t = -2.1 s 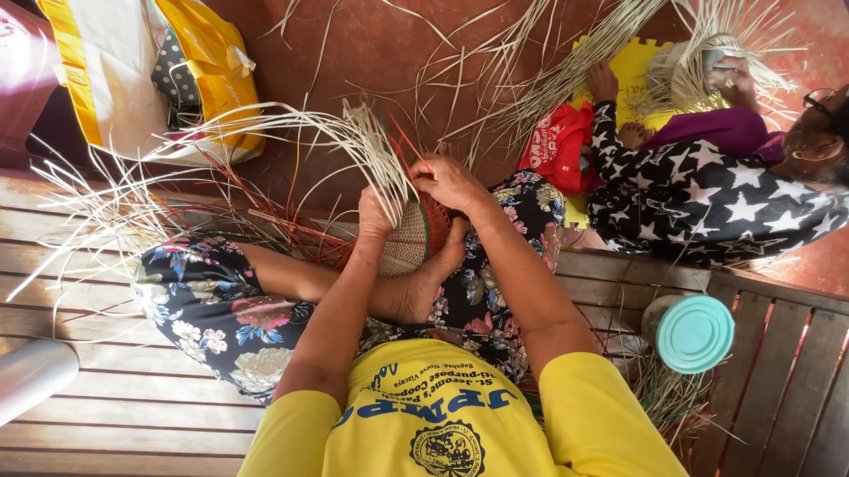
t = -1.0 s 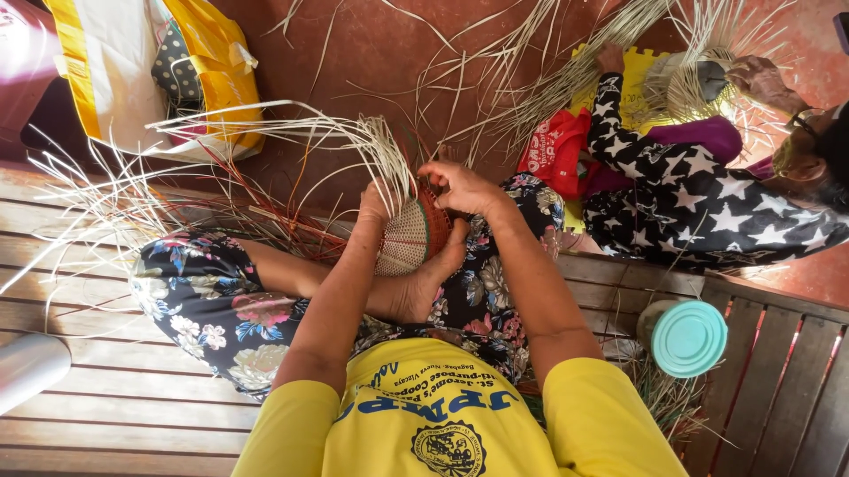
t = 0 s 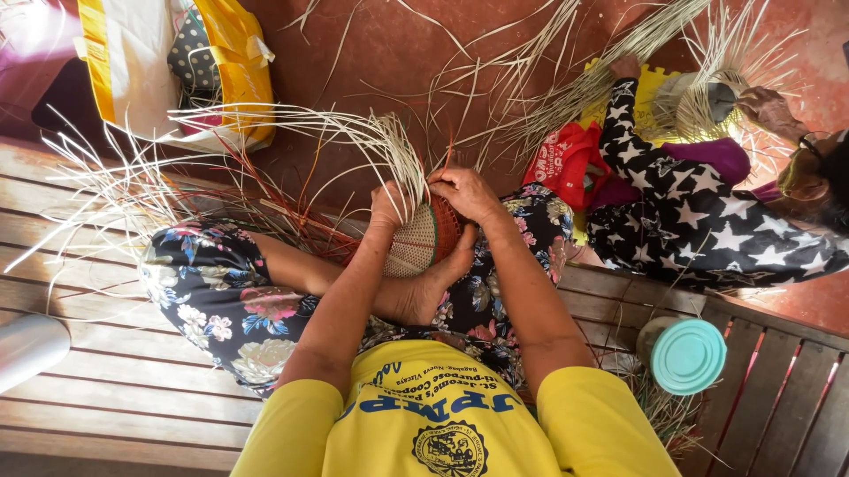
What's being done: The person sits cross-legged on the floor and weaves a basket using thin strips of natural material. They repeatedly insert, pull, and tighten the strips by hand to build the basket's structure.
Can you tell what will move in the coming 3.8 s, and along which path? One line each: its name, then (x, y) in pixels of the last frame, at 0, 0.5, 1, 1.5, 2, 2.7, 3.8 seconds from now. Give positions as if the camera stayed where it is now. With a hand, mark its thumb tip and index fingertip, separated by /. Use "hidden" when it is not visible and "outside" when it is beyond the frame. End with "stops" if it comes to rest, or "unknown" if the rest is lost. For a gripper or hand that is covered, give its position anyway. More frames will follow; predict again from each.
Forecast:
partly woven straw basket: (421, 233) (420, 230) (403, 246) (413, 241) (417, 247) (424, 239) (410, 233)
left hand: (417, 188)/(413, 187) (414, 190)/(407, 193) (383, 157)/(362, 159) (417, 175)/(408, 129) (394, 127)/(376, 96) (199, 26)/(159, 52) (382, 218)/(368, 218)
right hand: (431, 189)/(425, 184) (387, 161)/(380, 163) (380, 202)/(391, 158) (398, 218)/(397, 215) (441, 248)/(433, 246) (580, 455)/(571, 459) (417, 188)/(418, 185)

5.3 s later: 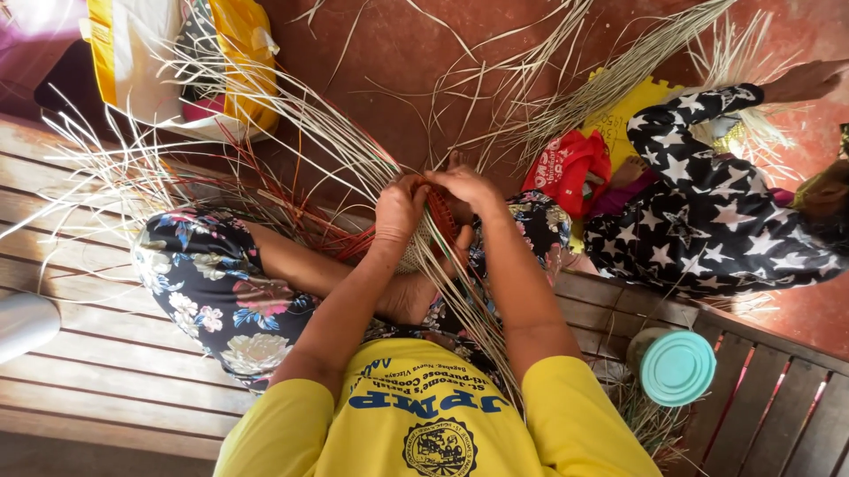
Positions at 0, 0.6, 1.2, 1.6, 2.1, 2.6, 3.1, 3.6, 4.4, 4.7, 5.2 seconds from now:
partly woven straw basket: (426, 225) (424, 231) (420, 228) (426, 226) (419, 224) (429, 221) (422, 222) (422, 221) (418, 221) (420, 221) (396, 252)
left hand: (429, 187)/(423, 182) (425, 189)/(419, 185) (405, 176)/(397, 180) (429, 186)/(421, 183) (411, 179)/(404, 184) (432, 185)/(416, 178) (412, 179)/(411, 179) (426, 183)/(408, 181) (412, 173)/(408, 174) (408, 172)/(400, 170) (403, 187)/(402, 193)
right hand: (418, 171)/(433, 184) (404, 198)/(406, 198) (416, 166)/(418, 167) (519, 88)/(517, 83) (409, 173)/(420, 183) (551, 92)/(541, 94) (412, 152)/(417, 161) (514, 104)/(498, 116) (405, 166)/(432, 164) (437, 142)/(431, 148) (344, 229)/(334, 230)

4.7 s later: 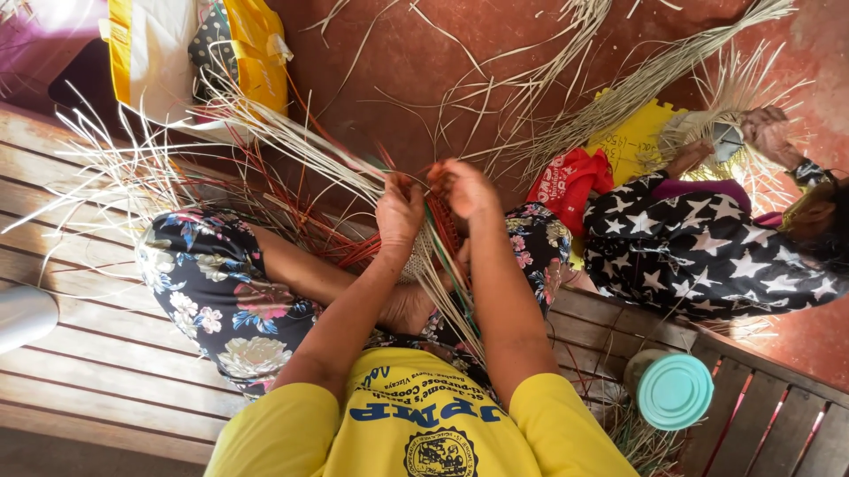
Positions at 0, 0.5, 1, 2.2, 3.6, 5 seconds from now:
partly woven straw basket: (427, 235) (402, 265) (409, 248) (440, 221) (431, 254) (437, 264)
left hand: (417, 186)/(409, 183) (412, 201)/(411, 207) (383, 238)/(380, 232) (413, 177)/(410, 181) (400, 238)/(403, 235) (498, 419)/(510, 446)
right hand: (447, 158)/(441, 163) (356, 244)/(346, 245) (427, 198)/(430, 197) (483, 191)/(477, 192) (465, 229)/(461, 225) (462, 244)/(462, 240)

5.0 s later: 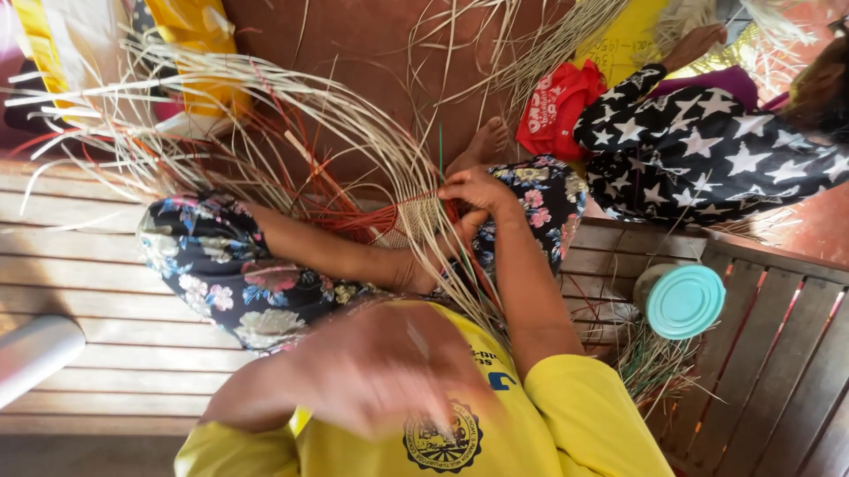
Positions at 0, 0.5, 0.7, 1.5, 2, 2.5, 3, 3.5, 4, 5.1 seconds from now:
left hand: (420, 406)/(451, 423) outside (357, 205)/(357, 195) (395, 197)/(392, 187) (398, 188)/(391, 189) (392, 183)/(388, 177) (394, 192)/(393, 185) (395, 192)/(394, 186) (401, 193)/(399, 185) (404, 195)/(399, 184)
right hand: (439, 195)/(441, 189) (405, 217)/(385, 208) (381, 137)/(389, 159) (413, 201)/(415, 194) (394, 183)/(413, 187) (400, 209)/(417, 204) (398, 195)/(424, 193) (404, 200)/(419, 196) (406, 179)/(424, 178) (407, 180)/(428, 182)

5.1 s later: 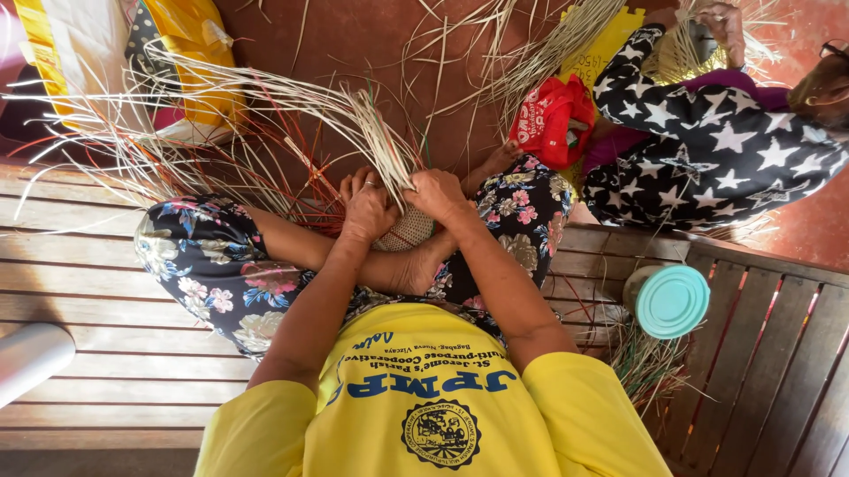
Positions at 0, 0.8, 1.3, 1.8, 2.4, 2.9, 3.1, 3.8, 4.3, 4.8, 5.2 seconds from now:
right hand: (399, 192)/(419, 194) (400, 213)/(418, 210) (404, 204)/(420, 202) (399, 193)/(414, 191) (402, 188)/(419, 184) (409, 217)/(430, 205) (402, 189)/(420, 187) (409, 200)/(426, 195) (407, 189)/(422, 188) (417, 199)/(436, 197) (415, 200)/(430, 197)

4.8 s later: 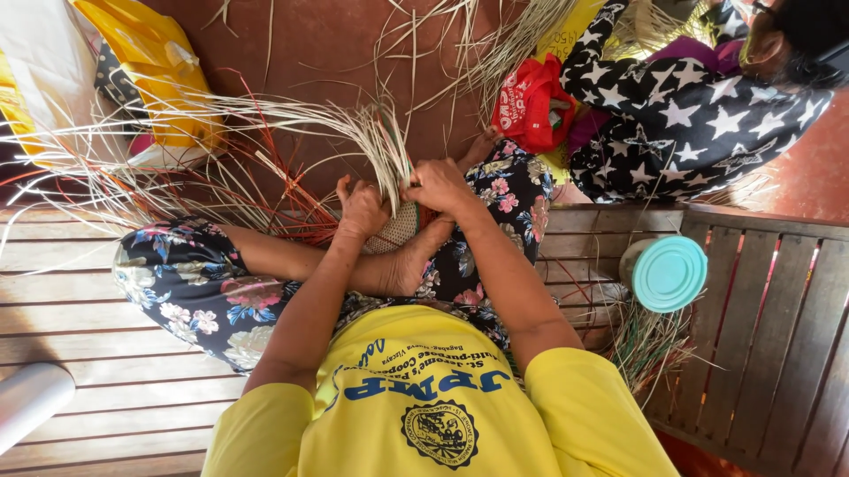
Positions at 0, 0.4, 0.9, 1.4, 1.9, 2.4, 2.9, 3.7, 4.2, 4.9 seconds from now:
right hand: (401, 199)/(420, 195) (398, 200)/(414, 196) (386, 184)/(399, 174) (406, 204)/(421, 197) (401, 194)/(418, 192) (392, 182)/(408, 178) (405, 203)/(418, 196) (406, 207)/(417, 197) (403, 184)/(416, 179) (403, 181)/(401, 174)

